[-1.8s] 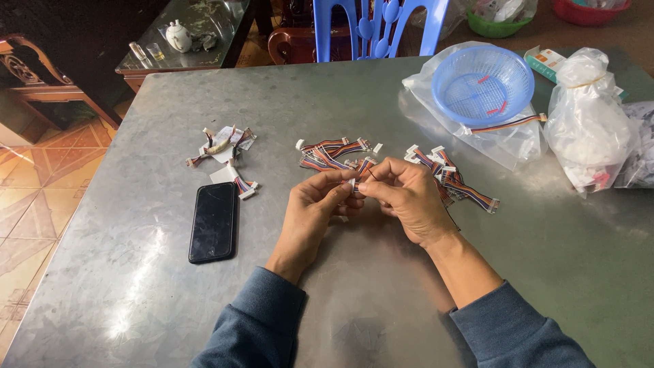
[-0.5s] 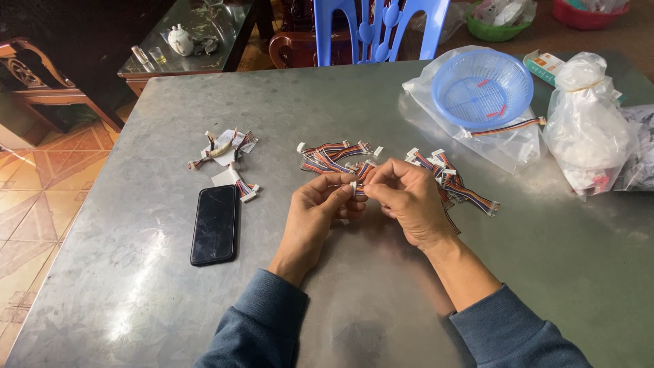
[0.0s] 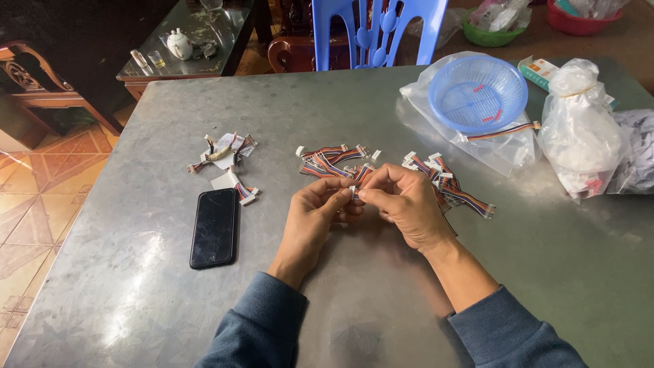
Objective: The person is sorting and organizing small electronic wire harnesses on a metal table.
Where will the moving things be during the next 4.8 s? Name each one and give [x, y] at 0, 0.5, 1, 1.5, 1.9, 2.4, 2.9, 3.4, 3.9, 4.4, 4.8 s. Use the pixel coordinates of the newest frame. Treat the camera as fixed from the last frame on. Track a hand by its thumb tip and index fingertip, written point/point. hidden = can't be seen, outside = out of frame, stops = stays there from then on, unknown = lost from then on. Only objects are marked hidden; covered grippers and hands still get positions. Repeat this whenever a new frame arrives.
multicolored wire harness with white connectors: [360, 195] [394, 181] [409, 181] hidden hidden hidden hidden hidden hidden hidden hidden
multicolored wire harness with white connectors: [362, 174] [362, 174] [362, 174] [352, 191] [376, 175] [373, 178] [370, 182] [379, 179] [376, 183] [373, 182] [378, 174]
small white connector housing: hidden hidden hidden hidden hidden hidden hidden [346, 226] [346, 226] [351, 219] [344, 188]
left hand: [348, 191]/[354, 183] [330, 192]/[337, 177] [348, 216]/[351, 204] [337, 210]/[342, 190] [356, 193]/[350, 180] [368, 199]/[368, 197] [355, 191]/[364, 196] [347, 206]/[349, 202] [342, 233]/[343, 220] [357, 227]/[353, 220] [343, 186]/[343, 183]
right hand: [359, 196]/[365, 194] [380, 179]/[386, 175] [393, 182]/[390, 169] [371, 188]/[365, 186] [367, 174]/[364, 177] [356, 180]/[365, 191] [357, 176]/[367, 187] [372, 167]/[368, 180] [364, 179]/[365, 187] [363, 179]/[361, 184] [370, 183]/[368, 178]

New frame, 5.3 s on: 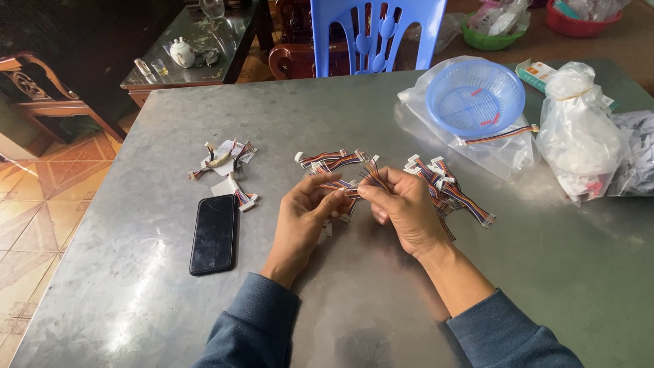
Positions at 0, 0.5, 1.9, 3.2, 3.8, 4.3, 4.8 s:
multicolored wire harness with white connectors: [370, 185] [365, 189] [356, 192] [363, 191] stops
left hand: [344, 192]/[341, 177] [334, 187]/[336, 177] [337, 190]/[339, 178] [342, 198]/[347, 179] [342, 199]/[348, 183] [346, 190]/[349, 189] [344, 199]/[348, 180]
right hand: [358, 189]/[361, 186] [352, 186]/[353, 186] [344, 196]/[348, 194] [351, 195]/[358, 194] [351, 197]/[356, 193] [349, 195]/[354, 192] [353, 197]/[360, 194]

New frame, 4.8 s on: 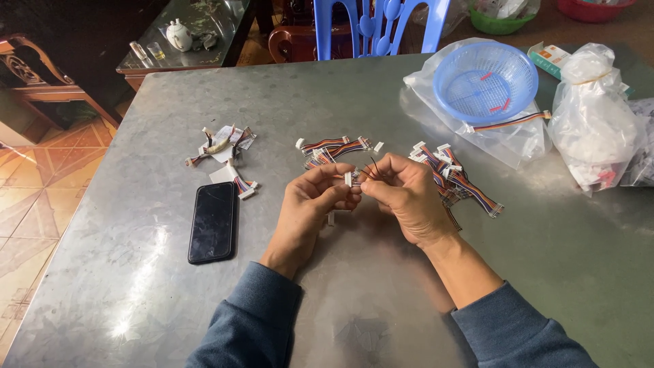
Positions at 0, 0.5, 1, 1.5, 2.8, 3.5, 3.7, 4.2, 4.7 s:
right hand: [357, 186]/[364, 182] [356, 187]/[363, 185] [355, 185]/[361, 186] [353, 182]/[360, 180] [355, 184]/[362, 185] [359, 185]/[365, 184] [355, 186]/[363, 185] [347, 191]/[353, 188] [361, 184]/[368, 184]

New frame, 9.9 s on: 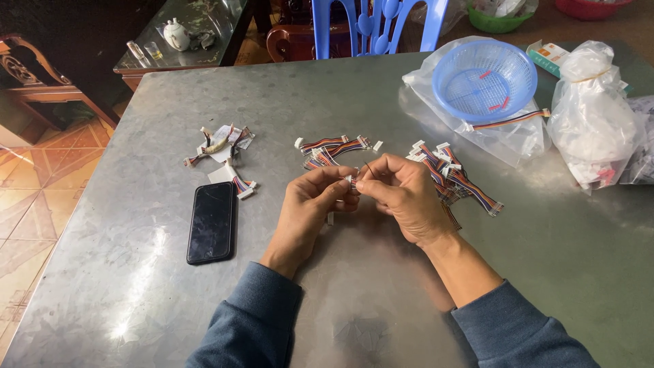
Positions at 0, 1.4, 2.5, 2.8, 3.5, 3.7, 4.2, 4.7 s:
multicolored wire harness with white connectors: [359, 182] [359, 183] [356, 185] [356, 185] [359, 181] [404, 173] hidden hidden
small white connector housing: [348, 181] [350, 180] [349, 181] [350, 181] [356, 176] [388, 167] hidden hidden
left hand: [348, 182]/[354, 171] [349, 179]/[353, 173] [347, 180]/[355, 174] [347, 180]/[355, 174] [351, 182]/[353, 172] [318, 162]/[318, 192] [314, 166]/[325, 196] [352, 193]/[353, 200]
right hand: [356, 186]/[363, 185] [359, 184]/[366, 183] [359, 189]/[363, 188] [360, 191]/[363, 190] [356, 189]/[364, 188] [398, 171]/[403, 171] [384, 189]/[383, 181] [377, 185]/[379, 183]

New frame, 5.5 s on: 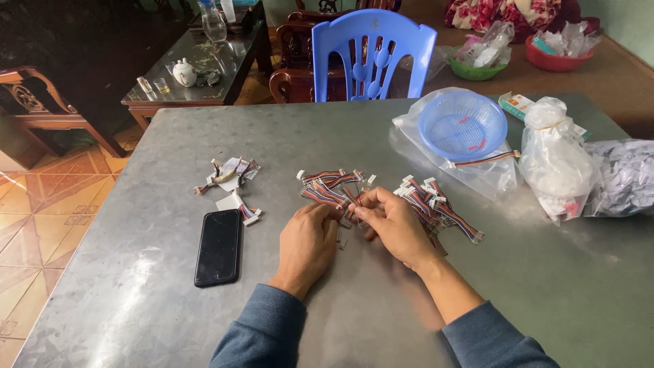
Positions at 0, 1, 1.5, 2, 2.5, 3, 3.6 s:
multicolored wire harness with white connectors: [354, 203] [356, 198] [361, 203] [367, 208] [350, 194] [357, 201] [381, 200]
left hand: [329, 223]/[339, 224] [353, 217]/[356, 218] [357, 223]/[356, 225] [368, 227]/[366, 234] [347, 209]/[355, 216] [351, 212]/[359, 220] [332, 233]/[335, 232]
right hand: [353, 209]/[355, 210] [352, 203]/[357, 212] [345, 212]/[350, 216] [372, 187]/[376, 202] [355, 200]/[360, 206] [351, 201]/[355, 200] [373, 189]/[375, 192]

